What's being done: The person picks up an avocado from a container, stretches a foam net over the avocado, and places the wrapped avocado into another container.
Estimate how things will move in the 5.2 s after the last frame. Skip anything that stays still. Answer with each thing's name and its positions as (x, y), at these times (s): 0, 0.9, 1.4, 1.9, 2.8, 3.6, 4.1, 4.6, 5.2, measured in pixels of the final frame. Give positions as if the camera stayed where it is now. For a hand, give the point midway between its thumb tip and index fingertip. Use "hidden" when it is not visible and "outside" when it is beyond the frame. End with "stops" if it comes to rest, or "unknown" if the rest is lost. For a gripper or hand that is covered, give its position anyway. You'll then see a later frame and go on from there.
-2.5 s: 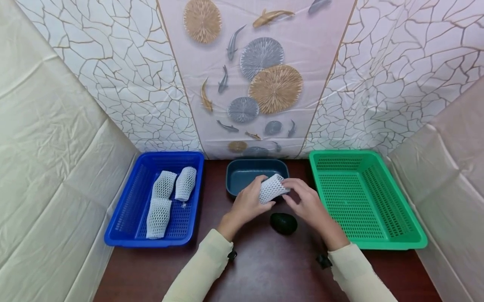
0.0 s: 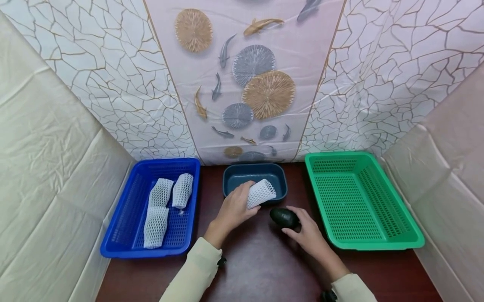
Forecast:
white foam net sleeve: (261, 193) (262, 196) (266, 199) (266, 200) (269, 205) (268, 207) (270, 203) (271, 204) (265, 201)
dark green avocado: (284, 218) (290, 193) (285, 195) (280, 198) (275, 203) (271, 207) (271, 203) (272, 204) (266, 201)
left hand: (262, 194) (263, 195) (267, 197) (269, 198) (274, 204) (274, 202) (270, 203) (273, 203) (267, 199)
right hand: (289, 217) (297, 192) (289, 194) (284, 197) (282, 200) (274, 203) (280, 199) (275, 202) (273, 200)

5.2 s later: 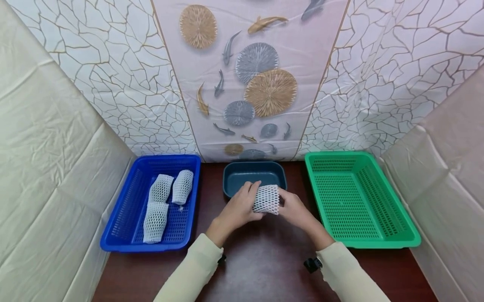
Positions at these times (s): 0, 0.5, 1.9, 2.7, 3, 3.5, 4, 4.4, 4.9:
white foam net sleeve: (265, 199) (246, 181) (184, 178) (177, 195) (175, 201) (175, 209) (177, 214) (178, 216) (179, 218)
dark green avocado: (266, 199) (246, 181) (184, 178) (177, 195) (175, 201) (175, 209) (177, 214) (178, 216) (179, 219)
left hand: (267, 196) (247, 180) (188, 182) (180, 194) (179, 201) (181, 206) (184, 213) (184, 211) (180, 209)
right hand: (273, 197) (271, 191) (208, 220) (199, 231) stops

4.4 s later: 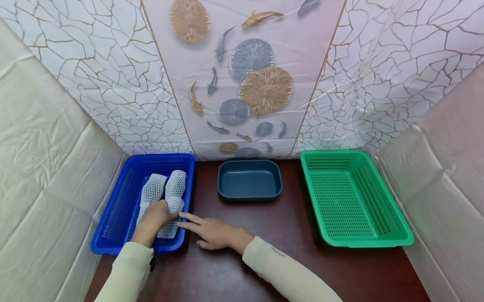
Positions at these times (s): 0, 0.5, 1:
left hand: (178, 211) (174, 209) (176, 194)

